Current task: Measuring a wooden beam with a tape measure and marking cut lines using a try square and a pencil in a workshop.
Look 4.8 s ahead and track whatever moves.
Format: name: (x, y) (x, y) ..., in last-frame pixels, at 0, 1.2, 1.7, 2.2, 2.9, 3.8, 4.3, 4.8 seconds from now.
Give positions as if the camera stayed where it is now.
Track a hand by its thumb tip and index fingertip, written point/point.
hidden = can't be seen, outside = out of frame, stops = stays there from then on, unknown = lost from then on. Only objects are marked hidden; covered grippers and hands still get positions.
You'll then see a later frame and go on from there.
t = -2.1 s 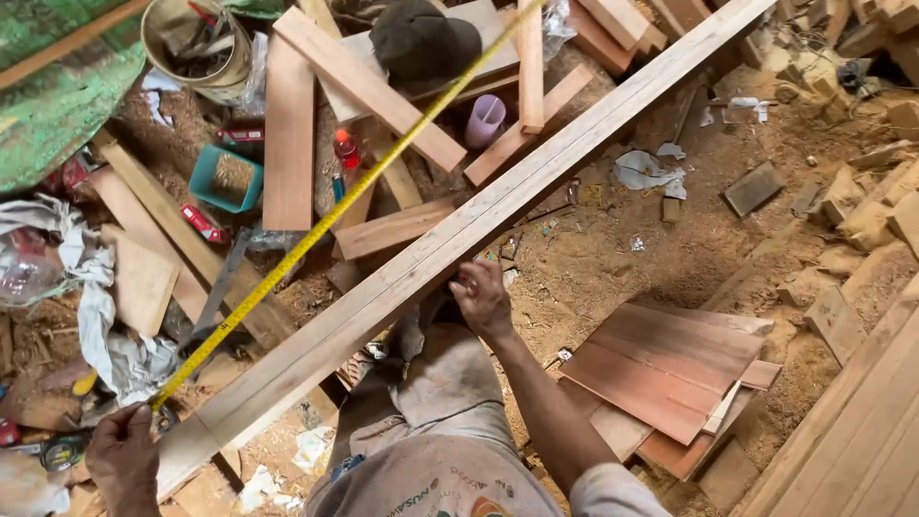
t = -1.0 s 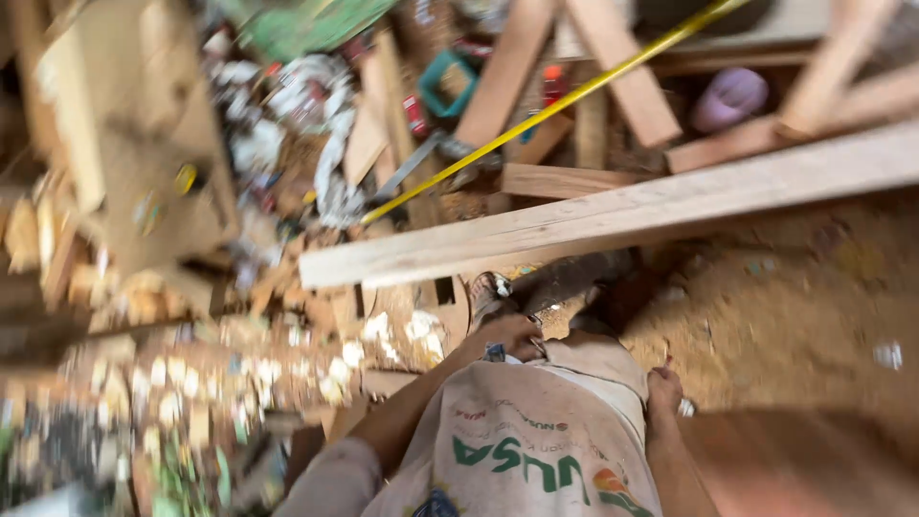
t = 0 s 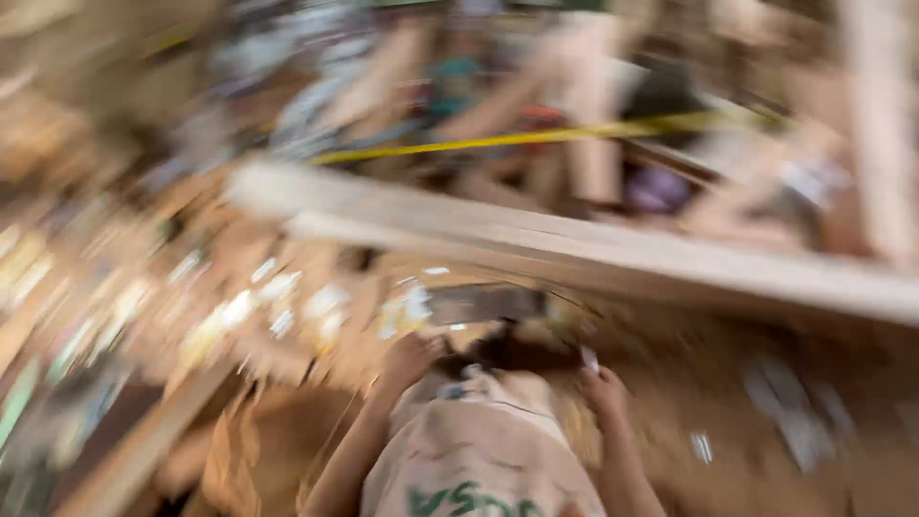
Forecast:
metal try square with black handle: (370, 135) (370, 135) (370, 135) (396, 132) (319, 30) (639, 451) (672, 471) (917, 493)
red pencil: (590, 360) hidden hidden (491, 450) (495, 370) (653, 466) (666, 499) outside
left hand: (438, 347)/(433, 359) (481, 273)/(479, 277) (371, 162)/(359, 157) (377, 142)/(378, 132) (294, 57)/(301, 60) (636, 448)/(646, 462) (693, 484)/(705, 486) outside
right hand: (584, 370)/(583, 372) (600, 361)/(598, 376) (593, 384)/(584, 385) (481, 440)/(461, 446) (481, 360)/(469, 365) (646, 475)/(660, 469) (659, 508)/(653, 494) outside

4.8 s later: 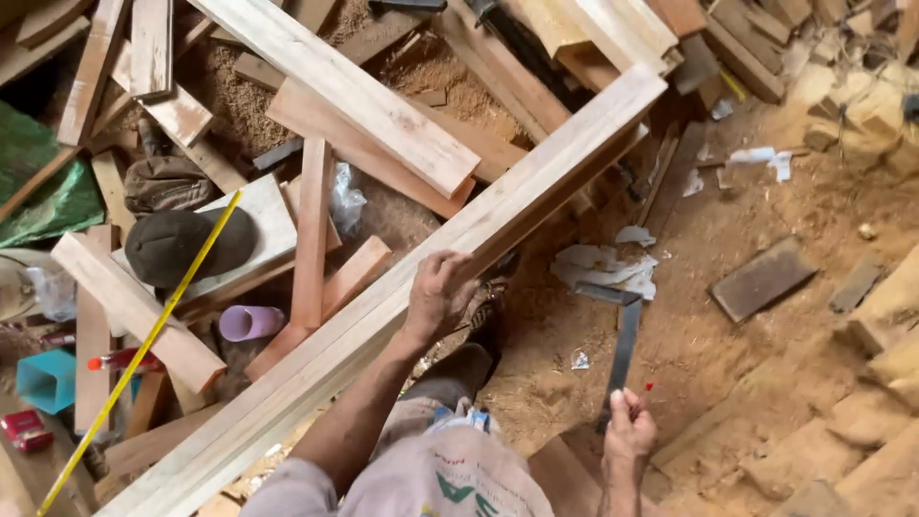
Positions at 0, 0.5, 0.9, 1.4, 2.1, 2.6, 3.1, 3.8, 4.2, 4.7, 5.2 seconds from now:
metal try square with black handle: (626, 339) (694, 210) (690, 99) (651, 80) (644, 87) (648, 86) (654, 82) stops
red pencil: (642, 393) (721, 260) (730, 133) (702, 97) (697, 93) (700, 91) (677, 70) (675, 71) (675, 76) (716, 35) (679, 39)
left hand: (479, 283)/(470, 257) (549, 197)/(539, 168) (576, 162)/(557, 128) (625, 118)/(594, 64) (623, 139)/(590, 70) (640, 118)/(626, 60) (641, 108)/(634, 57) stops
right hand: (619, 394)/(622, 388) (688, 262)/(693, 258) (705, 143)/(705, 139) (684, 113)/(680, 109) (677, 111)/(672, 108) (683, 110)/(676, 107) (667, 88)/(663, 86) (662, 89)/(657, 87) (661, 95)/(657, 93) (692, 27)/(681, 51) (652, 39)/(650, 39)

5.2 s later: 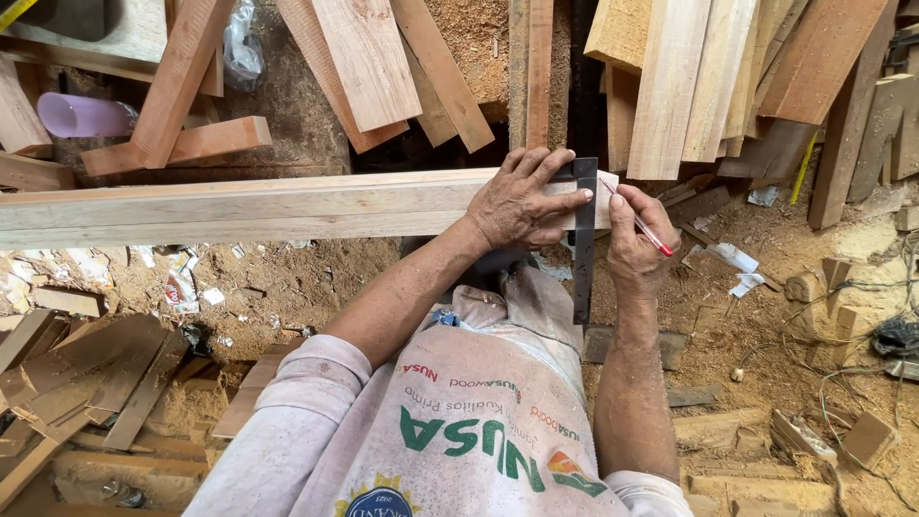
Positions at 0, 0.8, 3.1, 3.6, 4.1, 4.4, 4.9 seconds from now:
metal try square with black handle: (584, 230) (585, 228) hidden outside outside outside outside
red pencil: (638, 220) (633, 240) (184, 353) (59, 320) outside outside outside
right hand: (615, 193)/(621, 186) (620, 221)/(615, 214) (180, 369)/(199, 362) (55, 343)/(66, 342) outside outside outside

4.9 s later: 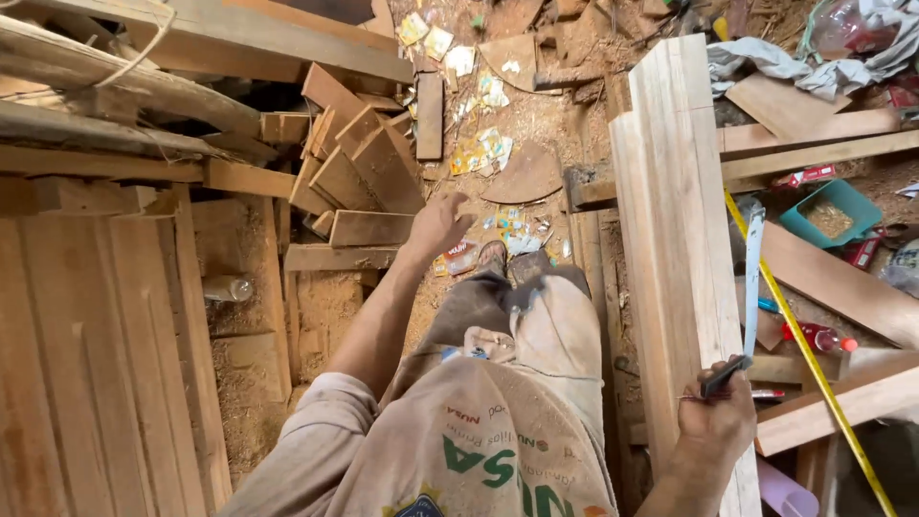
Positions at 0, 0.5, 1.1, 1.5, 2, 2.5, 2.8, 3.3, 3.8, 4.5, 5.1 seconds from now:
metal try square with black handle: (751, 294) (704, 207) (679, 149) (676, 85) (659, 69) (657, 71) (652, 74) (650, 74) (648, 83) stops
red pencil: (751, 364) (761, 284) (781, 153) (768, 91) (760, 47) (761, 50) (755, 60) (759, 52) (757, 57) (754, 53) (778, 16)
left hand: (471, 218)/(466, 202) (462, 271)/(454, 259) (673, 212)/(675, 196) (748, 136)/(757, 99) (730, 121)/(763, 55) (729, 119)/(756, 62) (735, 108)/(755, 59) (735, 114)/(750, 67) (723, 129)/(743, 79) (731, 122)/(741, 81) (730, 112)/(739, 70)
right hand: (735, 374)/(733, 362) (747, 259)/(759, 259) (747, 155)/(754, 148) (738, 94)/(733, 92) (726, 57)/(724, 56) (728, 60)/(731, 61) (723, 71)/(727, 72) (725, 64)/(728, 66) (725, 70)/(726, 73) (721, 68)/(725, 68) (747, 36)/(753, 38)

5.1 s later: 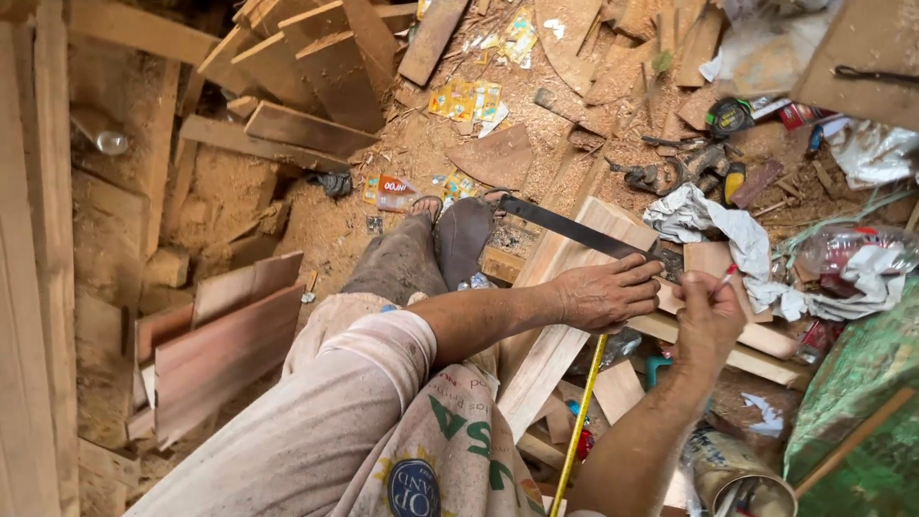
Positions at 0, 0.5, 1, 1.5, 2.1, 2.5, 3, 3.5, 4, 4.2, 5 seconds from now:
red pencil: (722, 280) (675, 284) (675, 286) (678, 288) (757, 321) (702, 267) (685, 262) (690, 260) (720, 273) (750, 291) (668, 311)
left hand: (621, 322)/(652, 299) (627, 321)/(665, 302) (637, 315)/(670, 303) (636, 318)/(670, 304) (626, 322)/(650, 303) (624, 322)/(647, 304) (625, 320)/(651, 303) (628, 319)/(653, 301) (630, 321)/(644, 304) (636, 331)/(653, 301) (635, 325)/(668, 301)
right hand: (685, 275)/(691, 278) (657, 278)/(649, 278) (649, 277)/(643, 279) (642, 279)/(639, 285) (737, 300)/(723, 300) (685, 244)/(679, 248) (661, 243)/(663, 244) (667, 242)/(670, 243) (700, 256)/(700, 261) (732, 286)/(716, 293) (628, 293)/(633, 296)

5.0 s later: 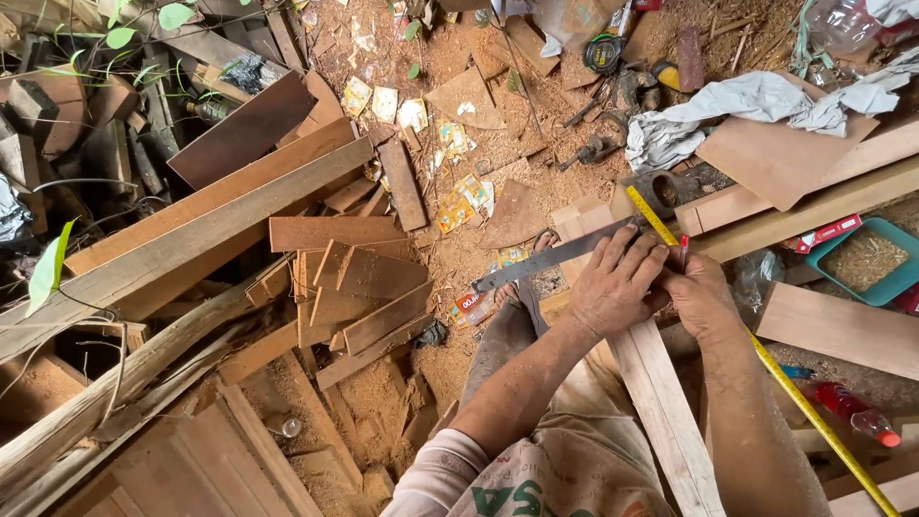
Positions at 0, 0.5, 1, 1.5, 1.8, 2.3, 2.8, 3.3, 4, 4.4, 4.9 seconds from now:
red pencil: (684, 250) (684, 250) (684, 251) (686, 249) (686, 249) (687, 248) (680, 245) (695, 190) (642, 204) (634, 209) (648, 198)
right hand: (636, 265)/(641, 265) (632, 266)/(636, 265) (634, 265)/(641, 263) (637, 260)/(642, 261) (638, 259)/(641, 258) (640, 261)/(645, 259) (660, 277)/(655, 254) (689, 165)/(664, 198) (609, 202)/(618, 210) (600, 212)/(608, 215) (618, 198)/(629, 211)

